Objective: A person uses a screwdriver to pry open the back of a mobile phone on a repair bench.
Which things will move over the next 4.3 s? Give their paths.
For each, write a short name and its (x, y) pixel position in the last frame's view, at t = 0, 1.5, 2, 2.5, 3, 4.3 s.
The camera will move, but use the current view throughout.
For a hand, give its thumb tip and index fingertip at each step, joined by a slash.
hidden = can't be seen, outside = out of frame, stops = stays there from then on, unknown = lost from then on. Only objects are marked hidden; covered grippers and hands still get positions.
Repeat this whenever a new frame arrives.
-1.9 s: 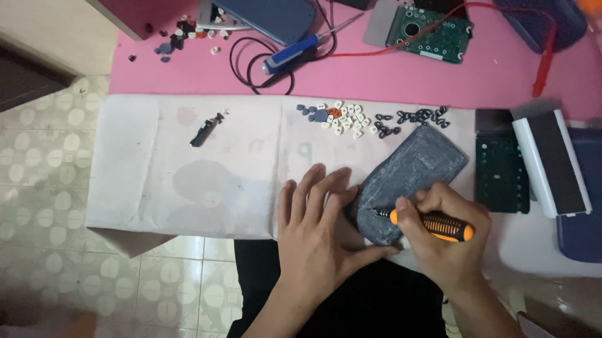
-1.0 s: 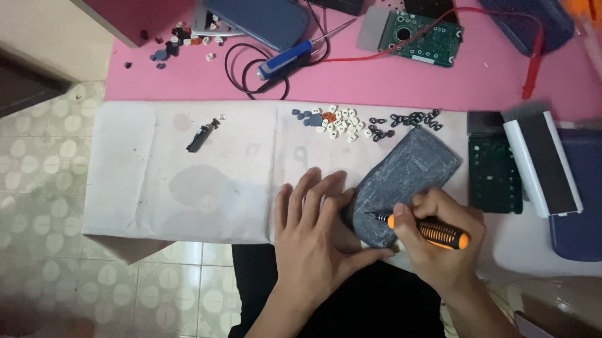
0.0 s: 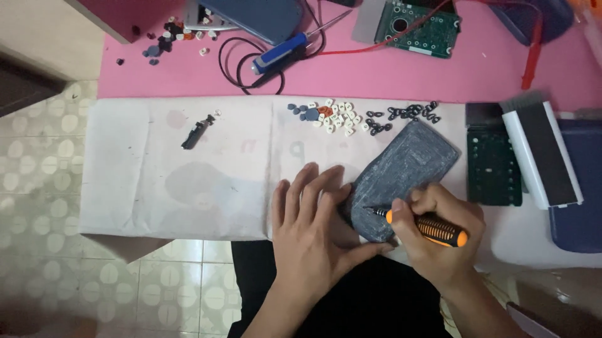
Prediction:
orange and black screwdriver: (422, 225) (422, 232) (422, 233) stops
right hand: (398, 200)/(419, 223) (396, 208)/(416, 231) (398, 206)/(419, 232) (396, 210)/(416, 231) (396, 211)/(416, 235) (395, 211)/(418, 236)

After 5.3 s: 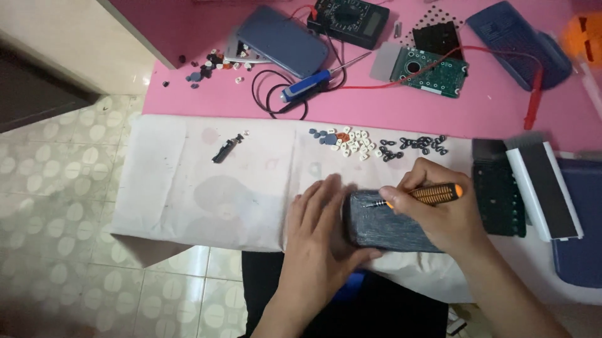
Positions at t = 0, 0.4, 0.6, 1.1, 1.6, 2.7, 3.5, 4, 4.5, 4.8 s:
orange and black screwdriver: (419, 197) (409, 200) (406, 202) (409, 201) (408, 200) (408, 202) (569, 208) (474, 206) stops
white cleaning brush: (539, 182) (539, 182) (539, 182) (539, 182) (539, 182) (539, 182) (539, 182) (539, 182) (547, 182) (575, 194)
left hand: (381, 251)/(351, 184) (380, 249)/(348, 187) (380, 249)/(348, 189) (382, 249)/(351, 187) (381, 249)/(350, 188) (379, 248)/(353, 186) (385, 250)/(355, 187) outside/(441, 313) (449, 303)/(458, 262) outside/(457, 255)
right hand: (384, 192)/(407, 201) (378, 194)/(400, 205) (376, 196)/(399, 209) (377, 193)/(397, 206) (377, 191)/(394, 203) (377, 192)/(402, 208) (518, 189)/(547, 185) (500, 211)/(454, 183) (537, 205)/(563, 169) outside

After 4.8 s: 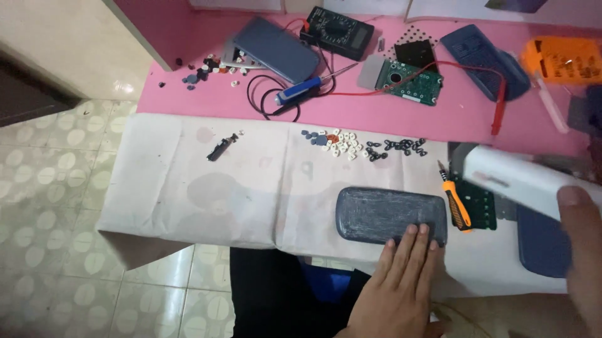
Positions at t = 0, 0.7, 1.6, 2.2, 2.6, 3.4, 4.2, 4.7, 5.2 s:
white cleaning brush: (531, 183) (435, 198) (381, 206) (359, 243) (344, 266) (371, 202) (501, 195) (509, 187) (496, 184)
left hand: (451, 328)/(437, 244) (441, 320)/(434, 244) (434, 314)/(431, 265) (434, 311)/(435, 260) (433, 301)/(432, 260) (424, 310)/(435, 284) (439, 313)/(441, 255) (355, 251)/(327, 179) (350, 257)/(344, 193)
right hand: (571, 193)/(564, 187) (425, 190)/(447, 177) (375, 198)/(393, 188) (349, 241)/(363, 232) (335, 270)/(351, 254) (361, 194)/(380, 187) (525, 182)/(537, 179) (512, 195)/(545, 203) (443, 202)/(458, 182)

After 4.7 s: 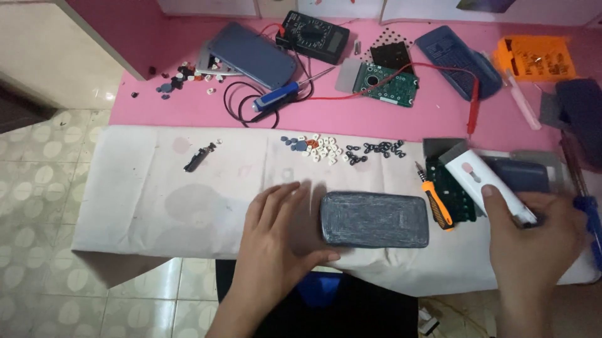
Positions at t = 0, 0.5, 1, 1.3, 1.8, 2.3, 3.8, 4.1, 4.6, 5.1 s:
orange and black screwdriver: (433, 197) (433, 197) (442, 212) (426, 206) (386, 226) (372, 238) (372, 243) (373, 238) (372, 240) (368, 243)
scratched grey-blue back cover: (374, 220) (376, 223) (375, 220) (373, 218) (371, 213) (375, 210) (376, 205) stops
white cleaning brush: (487, 184) (473, 184) stops
left hand: (338, 257)/(306, 186) (334, 262)/(325, 199) (352, 266)/(318, 192) (360, 270)/(323, 204) (358, 262)/(325, 202) (360, 259)/(323, 208) (360, 254)/(321, 215) stops
right hand: (491, 192)/(522, 199) (423, 203)/(436, 183) (455, 213)/(438, 207) (421, 228)/(413, 196) (366, 216)/(376, 219) (354, 222)/(367, 234) (357, 225)/(366, 237) (360, 221)/(371, 237) (361, 221)/(369, 235) (357, 224)/(365, 238)

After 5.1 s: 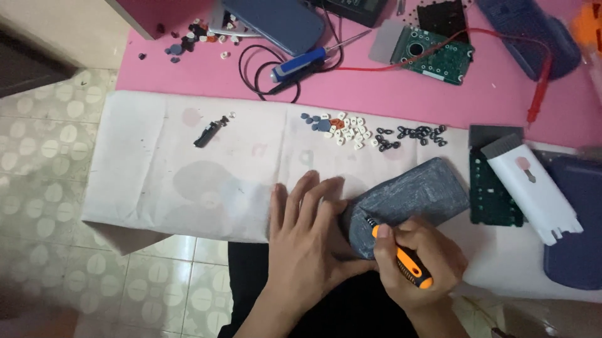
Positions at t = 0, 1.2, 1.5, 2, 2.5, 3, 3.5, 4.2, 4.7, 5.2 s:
left hand: (386, 264)/(344, 209) (388, 267)/(340, 208) (384, 264)/(342, 210) (384, 264)/(340, 212) (385, 266)/(341, 205) (386, 269)/(340, 212) (383, 260)/(341, 200) (383, 258)/(340, 190) (385, 261)/(343, 201) (387, 265)/(342, 207)

